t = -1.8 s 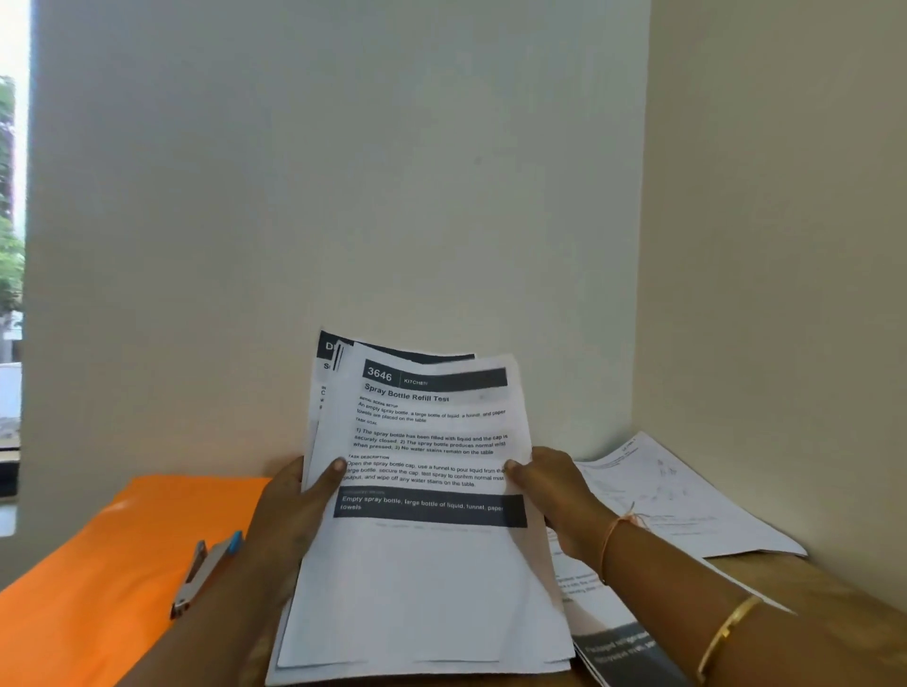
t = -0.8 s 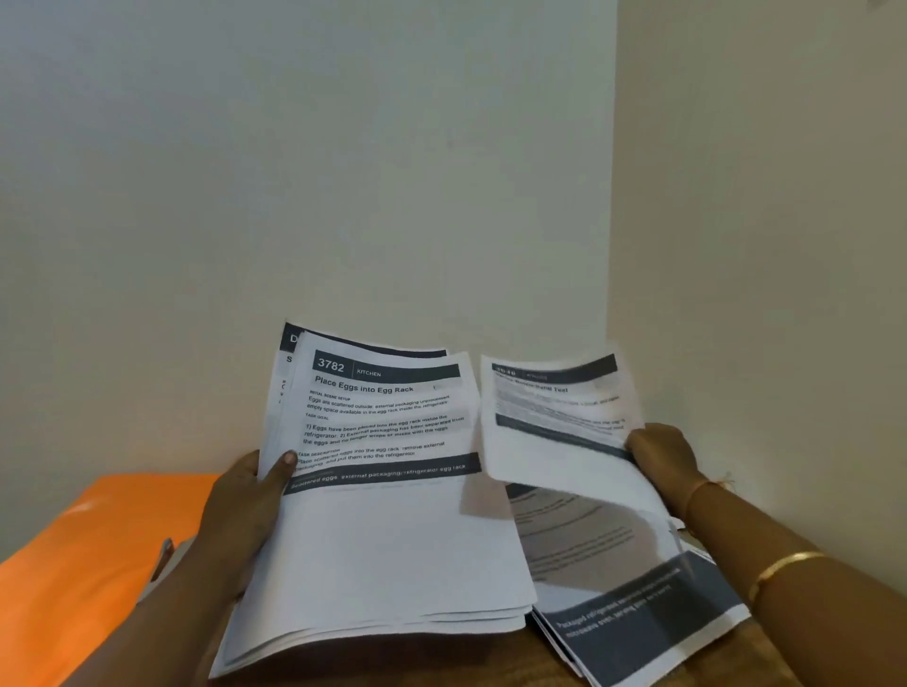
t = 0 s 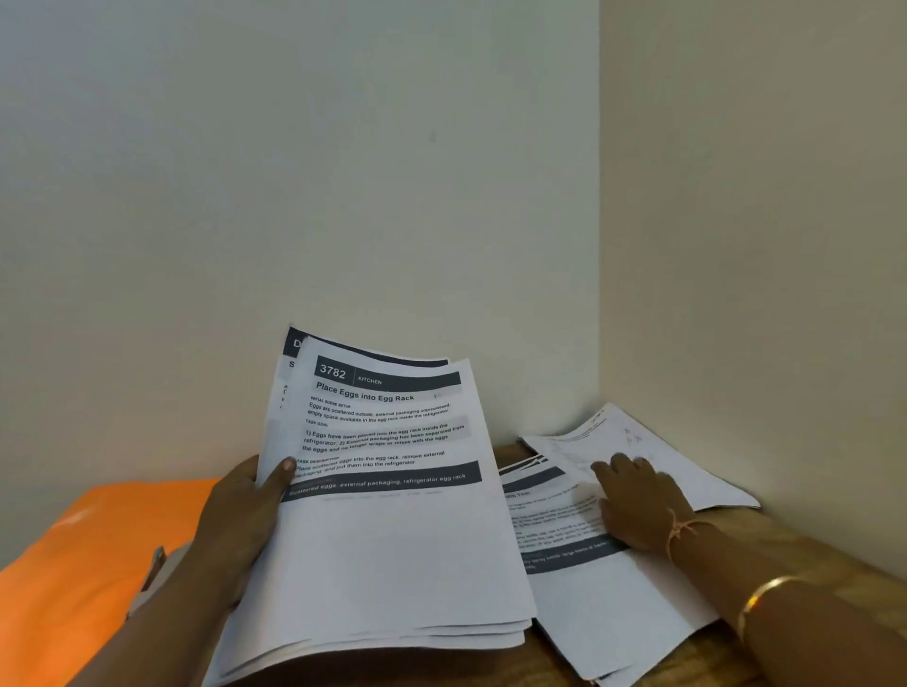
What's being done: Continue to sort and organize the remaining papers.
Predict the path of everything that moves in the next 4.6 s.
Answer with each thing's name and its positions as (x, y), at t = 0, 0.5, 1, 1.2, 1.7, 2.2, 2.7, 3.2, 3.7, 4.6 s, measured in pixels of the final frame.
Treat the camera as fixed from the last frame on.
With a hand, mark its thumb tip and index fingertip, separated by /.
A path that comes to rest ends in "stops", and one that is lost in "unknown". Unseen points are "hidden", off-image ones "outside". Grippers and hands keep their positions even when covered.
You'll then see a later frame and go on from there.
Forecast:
printed sheet "3646 Spray Bottle Refill Test": (602, 559) (593, 608) (593, 608) (593, 608) (593, 608) hidden hidden hidden hidden hidden
printed sheet "3782 Place Eggs into Egg Rack": (385, 493) (383, 483) (393, 471) (428, 466) (551, 462) (614, 550) (599, 566) (634, 543) stops
printed sheet "Dressing Table Mirror Cleaning": hidden hidden hidden (286, 496) (378, 488) (375, 488) (381, 493) (372, 488) (382, 473) (582, 468)
left hand: (293, 453)/(297, 459) (289, 441)/(298, 445) (288, 438)/(299, 446) (284, 439)/(295, 448) (284, 444)/(292, 455) (277, 446)/(285, 455) stops
right hand: (596, 489)/(591, 459) (469, 423)/(476, 444) (488, 433)/(490, 454) (510, 429)/(500, 442) (621, 437)/(616, 444) (643, 482)/(630, 479) (585, 468)/(587, 453) (460, 437)/(469, 444) (483, 430)/(475, 450) (622, 461)/(632, 472)

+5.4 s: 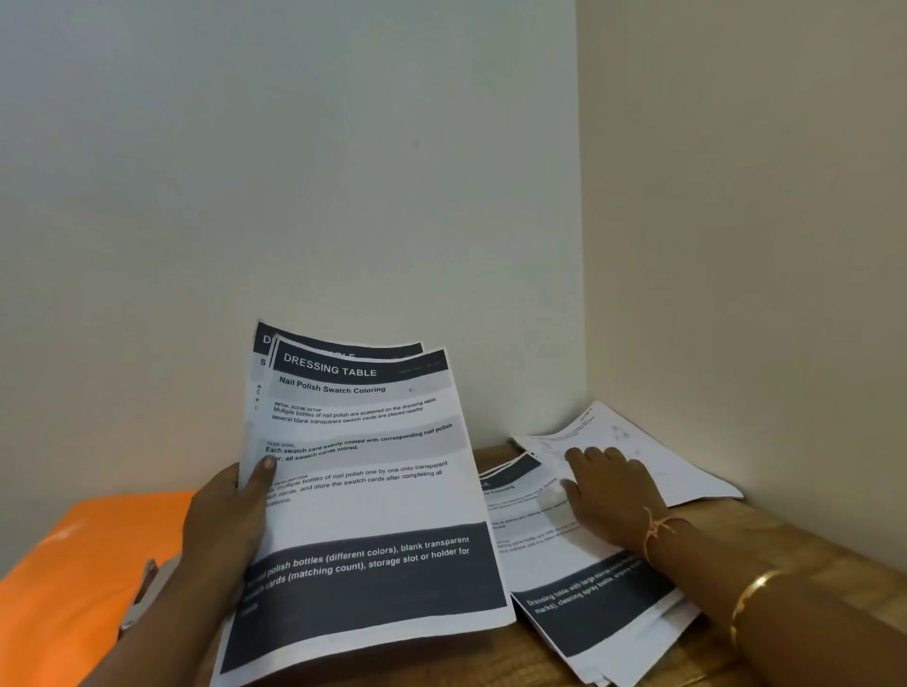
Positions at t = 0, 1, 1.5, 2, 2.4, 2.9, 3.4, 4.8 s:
printed sheet "Dressing Table Mirror Cleaning": (581, 550) (575, 578) (575, 578) (575, 578) (575, 578) hidden hidden hidden
printed sheet "Nail Polish Swatch Coloring": (368, 496) (376, 487) (386, 475) (468, 459) (550, 457) (587, 544) (578, 559) (578, 559)
printed sheet "Preparing Makeup for Going Out": hidden hidden hidden (320, 495) (358, 498) (355, 499) (366, 497) (417, 443)
right hand: (558, 470)/(565, 449) (471, 448)/(470, 467) (473, 434)/(476, 444) (537, 420)/(528, 430) (613, 434)/(608, 450) (617, 474)/(626, 492) (536, 445)/(547, 476) (500, 415)/(488, 427)

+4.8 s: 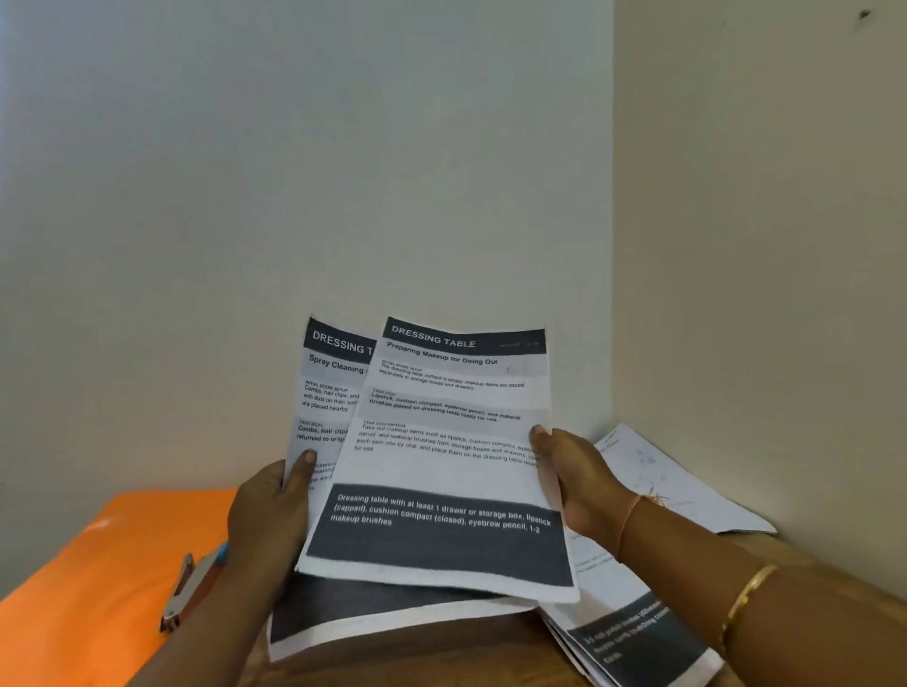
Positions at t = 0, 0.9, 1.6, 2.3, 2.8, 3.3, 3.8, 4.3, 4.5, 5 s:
printed sheet "Preparing Makeup for Going Out": (446, 456) (604, 555) (597, 571) (597, 571) (597, 571) hidden hidden hidden hidden hidden
printed sheet "Spray Cleaning of Small Grooming Tools": (329, 460) (385, 489) (395, 484) (433, 466) (577, 498) (565, 565) hidden hidden hidden hidden
stack of printed papers: (607, 592) (607, 592) (607, 592) (607, 592) (607, 592) (607, 592) (628, 566) (604, 522) (590, 482) (545, 462)
left hand: (306, 448)/(315, 481) (299, 454)/(307, 491) (315, 451)/(325, 481) (346, 465)/(360, 470) (423, 507)/(430, 519) (512, 568)/(505, 526) (532, 538)/(473, 473) (499, 525)/(483, 480) (475, 491)/(456, 441) (413, 433)/(377, 390)
right hand: (529, 433)/(516, 444) (616, 473)/(644, 506) (552, 444)/(566, 480) (519, 448)/(510, 441) (642, 479)/(646, 488) (607, 533)/(622, 498) (601, 529)/(614, 506) (599, 499)/(611, 484) (590, 485)/(585, 470) (551, 410)/(550, 404)

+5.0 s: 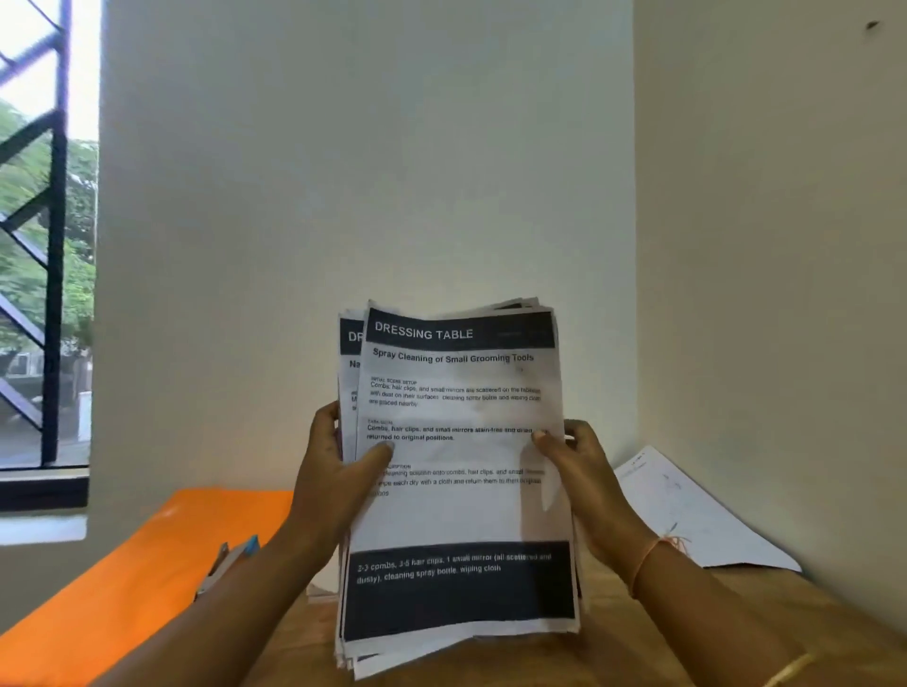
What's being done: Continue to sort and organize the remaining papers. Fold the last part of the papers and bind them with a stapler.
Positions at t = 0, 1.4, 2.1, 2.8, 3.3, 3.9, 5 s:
stack of printed papers: (458, 475) (459, 471) (467, 465) (415, 479) (490, 487) (503, 523) (426, 631)
left hand: (393, 447)/(369, 408) (416, 521)/(420, 490) (426, 515)/(413, 503) (416, 513)/(416, 493) (348, 498)/(350, 473) (364, 576)/(353, 510) (343, 546)/(353, 540)
right hand: (534, 429)/(537, 424) (520, 501)/(509, 490) (524, 505)/(520, 486) (508, 500)/(483, 507) (617, 489)/(601, 484) (633, 524)/(614, 513) (557, 523)/(548, 511)

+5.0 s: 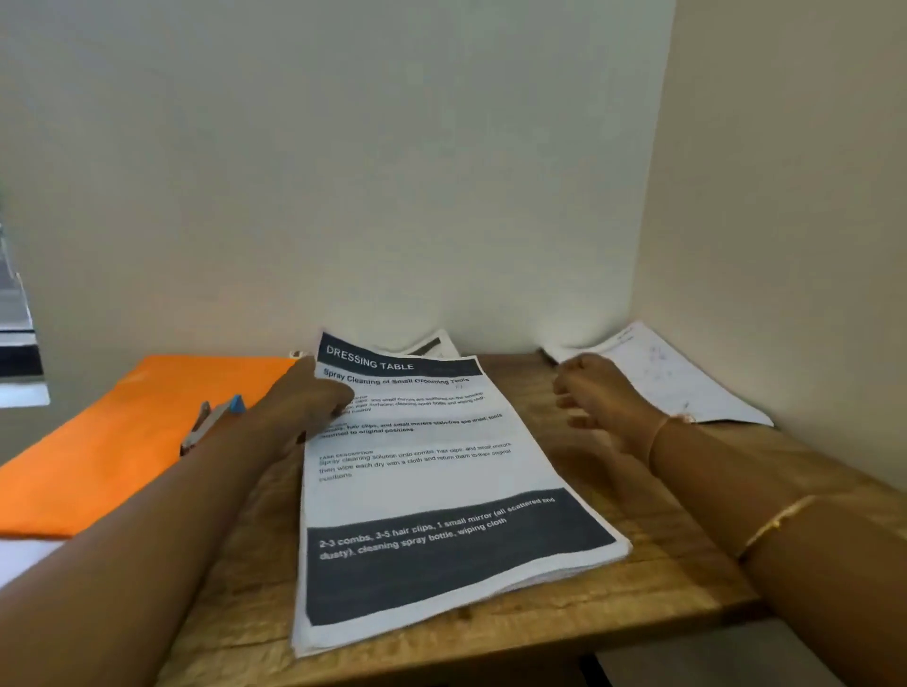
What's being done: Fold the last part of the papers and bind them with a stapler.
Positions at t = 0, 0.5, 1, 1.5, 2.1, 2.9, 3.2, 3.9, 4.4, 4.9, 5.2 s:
stack of printed papers: (432, 475) (421, 502) (414, 512) (412, 509) stops
left hand: (338, 403)/(347, 398) (346, 431)/(335, 361) (468, 465)/(440, 428) (466, 469)/(441, 437) (398, 427)/(366, 365) (393, 427)/(406, 406) (389, 360)/(405, 405) (400, 418)/(389, 390) (399, 424)/(399, 412) (402, 402)/(385, 401) (395, 413)/(375, 391)
right hand: (559, 383)/(550, 372) (482, 416)/(476, 411) (479, 423)/(467, 386) (470, 384)/(468, 349) (482, 380)/(470, 362) (476, 398)/(467, 349) (457, 364)/(451, 326) (475, 423)/(462, 377) (476, 376)/(475, 329) (456, 381)/(441, 348) (475, 422)/(468, 380)

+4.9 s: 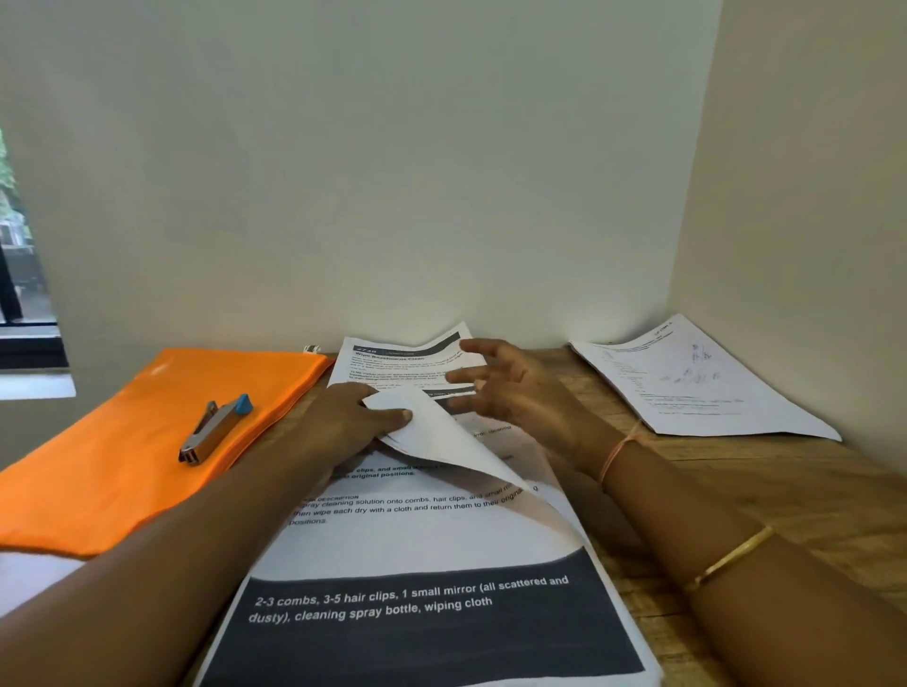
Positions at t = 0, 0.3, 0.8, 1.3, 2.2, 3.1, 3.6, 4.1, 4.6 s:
left hand: (413, 406)/(396, 404) (406, 418)/(385, 394) (407, 425)/(405, 416) (413, 389)/(399, 408) (403, 420)/(398, 407) (406, 415)/(382, 392) (403, 418)/(389, 400) (383, 338)/(405, 400) (401, 411)/(383, 390)
right hand: (472, 386)/(455, 348) (493, 429)/(487, 381) (493, 409)/(479, 356) (462, 370)/(449, 340) (493, 418)/(477, 356) (494, 428)/(487, 376) (495, 423)/(480, 367) (466, 366)/(452, 343) (488, 428)/(490, 381)

